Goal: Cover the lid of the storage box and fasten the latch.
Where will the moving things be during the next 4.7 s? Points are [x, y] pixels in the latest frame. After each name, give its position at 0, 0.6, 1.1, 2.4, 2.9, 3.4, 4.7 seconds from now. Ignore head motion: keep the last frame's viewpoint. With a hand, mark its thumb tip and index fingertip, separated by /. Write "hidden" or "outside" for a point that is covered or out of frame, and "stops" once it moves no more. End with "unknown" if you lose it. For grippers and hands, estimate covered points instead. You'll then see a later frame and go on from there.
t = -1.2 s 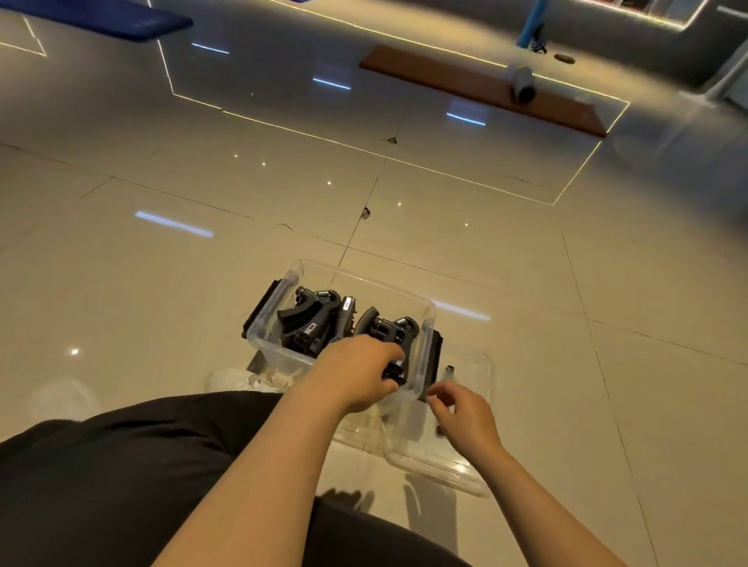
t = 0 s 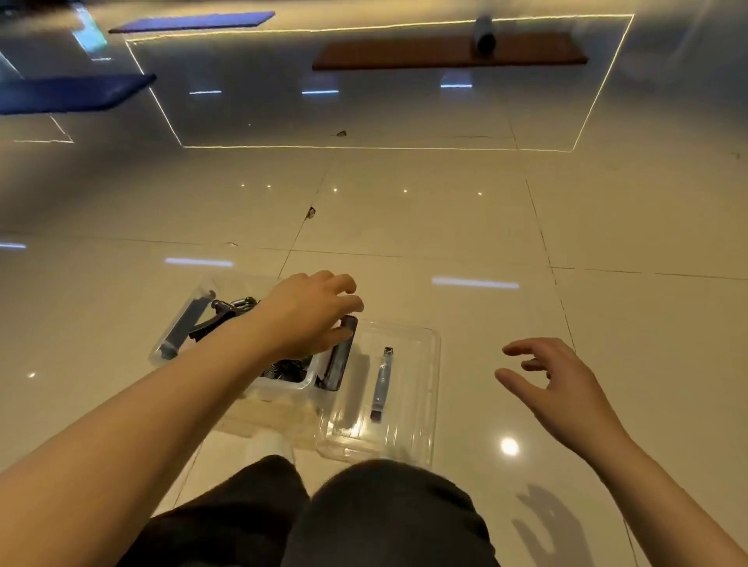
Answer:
clear plastic lid with black handle: [381, 392] [381, 392] [382, 383] [314, 326] [267, 328] [261, 333] [254, 334]
left hand: [358, 325]/[366, 299] [343, 389]/[346, 356] [345, 357]/[352, 335] [277, 338]/[287, 315] [218, 361]/[225, 342] [215, 372]/[217, 351] [295, 347]/[299, 310]
right hand: [497, 371]/[500, 352] [419, 398]/[437, 384] [423, 382]/[433, 381] [294, 368]/[293, 347] [261, 388]/[241, 365] [249, 387]/[232, 369] [300, 345]/[344, 318]

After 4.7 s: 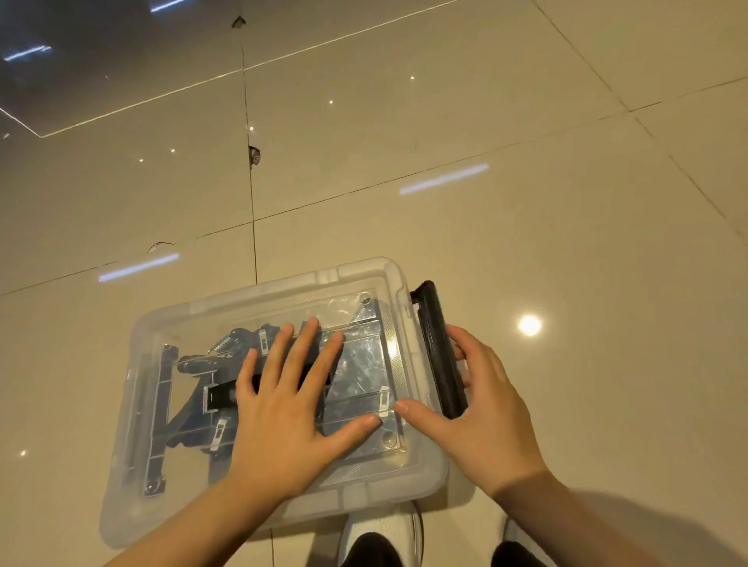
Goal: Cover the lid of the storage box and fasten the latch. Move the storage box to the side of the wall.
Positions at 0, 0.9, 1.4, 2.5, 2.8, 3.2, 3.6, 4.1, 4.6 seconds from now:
clear plastic storage box with black latches: [280, 403] [280, 403] [280, 403] [280, 403] [406, 363] [477, 333] [611, 392] outside hidden
clear plastic lid with black handle: [275, 395] [346, 373] [395, 357] [396, 356] [395, 354] [474, 317] [620, 376] outside hidden
left hand: [375, 410]/[341, 332] [467, 377]/[414, 303] [302, 387]/[258, 335] [269, 398]/[238, 358] [341, 421]/[314, 360] [439, 335]/[418, 280] [586, 385]/[570, 306] outside unknown
right hand: [391, 409]/[437, 320] [493, 361]/[502, 293] [349, 393]/[344, 337] [336, 399]/[344, 335] [361, 363]/[373, 332] [495, 307]/[490, 284] [658, 380]/[664, 353] outside unknown

